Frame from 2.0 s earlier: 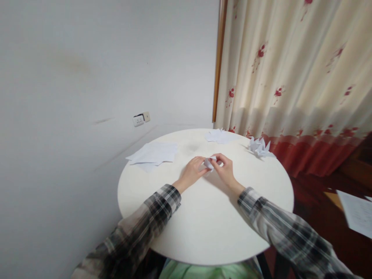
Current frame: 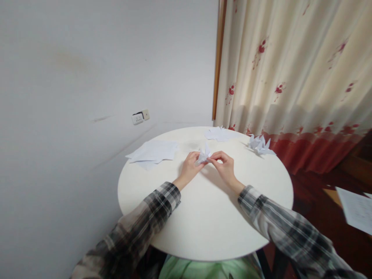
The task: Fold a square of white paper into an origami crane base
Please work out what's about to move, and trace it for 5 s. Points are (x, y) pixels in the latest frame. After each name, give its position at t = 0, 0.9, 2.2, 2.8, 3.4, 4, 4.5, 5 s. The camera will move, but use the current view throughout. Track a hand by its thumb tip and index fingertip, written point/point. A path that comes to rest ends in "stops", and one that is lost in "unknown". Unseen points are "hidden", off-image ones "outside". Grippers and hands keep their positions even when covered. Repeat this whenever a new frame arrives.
folded white origami paper: (204, 156) (197, 154) (208, 163) (211, 155) (214, 152) (213, 155) (212, 154) (210, 168)
left hand: (207, 162)/(204, 157) (197, 153)/(194, 153) (203, 161)/(212, 157) (207, 164)/(208, 161) (208, 162)/(206, 169) (211, 165)/(208, 162) (210, 162)/(211, 168) (200, 154)/(203, 154)
right hand: (209, 159)/(211, 160) (209, 159)/(209, 158) (210, 156)/(210, 161) (213, 154)/(213, 154) (216, 153)/(218, 153) (213, 155)/(214, 155) (214, 155)/(212, 156) (207, 163)/(206, 165)

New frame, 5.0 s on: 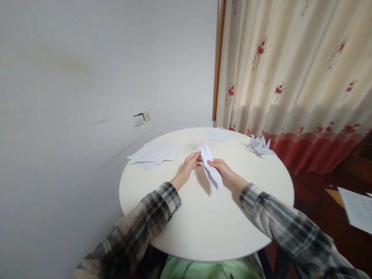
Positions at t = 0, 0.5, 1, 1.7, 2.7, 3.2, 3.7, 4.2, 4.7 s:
left hand: (200, 154)/(203, 154) (198, 156)/(201, 154) (199, 157)/(200, 154) (198, 156)/(199, 156) (198, 153)/(201, 157) (205, 163)/(206, 160) (206, 163)/(204, 164) (206, 161)/(204, 164) (203, 158)/(201, 158)
right hand: (208, 163)/(206, 165) (206, 168)/(206, 170) (206, 170)/(208, 172) (207, 171)/(209, 174) (205, 167)/(205, 170) (207, 162)/(211, 163) (206, 163)/(211, 164) (207, 162)/(209, 165) (208, 161)/(207, 161)

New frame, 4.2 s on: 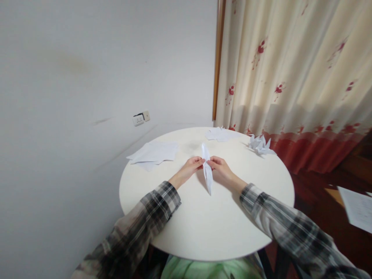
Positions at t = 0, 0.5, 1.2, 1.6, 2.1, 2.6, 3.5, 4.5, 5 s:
folded white origami paper: (207, 167) (204, 165) (204, 163) (206, 163) (206, 163) (206, 161) (205, 162) (207, 162) (207, 156)
left hand: (206, 161)/(204, 164) (203, 158)/(201, 157) (203, 158)/(205, 155) (205, 160)/(204, 156) (206, 161)/(204, 159) (205, 159)/(201, 157) (205, 163)/(204, 154) (204, 159)/(205, 155) (207, 161)/(207, 156)
right hand: (207, 161)/(209, 165) (208, 161)/(207, 161) (208, 160)/(208, 160) (211, 158)/(214, 156) (207, 163)/(211, 156) (214, 158)/(214, 156) (208, 164)/(207, 156) (210, 158)/(208, 161) (210, 158)/(214, 162)

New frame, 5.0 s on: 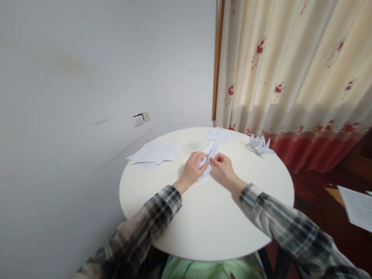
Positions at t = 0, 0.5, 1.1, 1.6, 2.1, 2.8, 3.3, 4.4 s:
left hand: (208, 162)/(208, 157) (206, 162)/(207, 155) (204, 160)/(206, 154) (204, 160)/(206, 153) (202, 159)/(202, 153) (197, 158)/(202, 156) (198, 158)/(202, 154) (205, 160)/(204, 153)
right hand: (211, 159)/(215, 163) (210, 159)/(211, 162) (210, 159)/(210, 160) (209, 159)/(210, 160) (209, 160)/(211, 158) (210, 160)/(213, 154) (212, 159)/(217, 158) (212, 159)/(213, 156)

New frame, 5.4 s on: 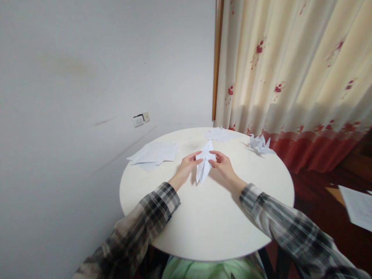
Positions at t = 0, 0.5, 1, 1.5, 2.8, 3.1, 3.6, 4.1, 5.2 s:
folded white origami paper: (205, 161) (205, 161) (206, 159) (203, 160) (204, 157) (202, 153) (206, 154) (203, 152) (202, 154)
left hand: (203, 160)/(202, 152) (205, 162)/(203, 151) (199, 154)/(201, 148) (206, 163)/(202, 150) (200, 152)/(200, 153) (196, 150)/(195, 151) (203, 157)/(200, 155) (198, 154)/(198, 151) (198, 153)/(196, 151)
right hand: (209, 161)/(209, 153) (208, 165)/(208, 152) (209, 163)/(209, 150) (210, 160)/(207, 153) (211, 156)/(210, 156) (215, 155)/(213, 155) (213, 155)/(212, 159) (217, 152)/(213, 161) (215, 155)/(211, 156)

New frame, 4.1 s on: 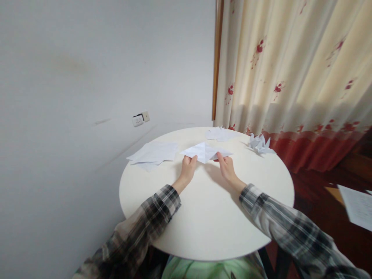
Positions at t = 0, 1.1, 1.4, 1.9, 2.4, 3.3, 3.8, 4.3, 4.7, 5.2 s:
left hand: (198, 154)/(198, 152) (198, 153)/(196, 151) (195, 153)/(195, 151) (195, 155)/(194, 153) (194, 152)/(197, 151) (206, 158)/(203, 154) (203, 154)/(200, 152) (197, 152)/(195, 151) (191, 150)/(190, 150) (191, 150)/(190, 151)
right hand: (217, 153)/(213, 161) (215, 155)/(212, 156) (218, 153)/(215, 155) (219, 151)/(217, 151) (213, 158)/(207, 157) (218, 153)/(212, 155) (210, 159)/(209, 156) (213, 156)/(214, 155) (217, 155)/(215, 151) (219, 155)/(219, 150)

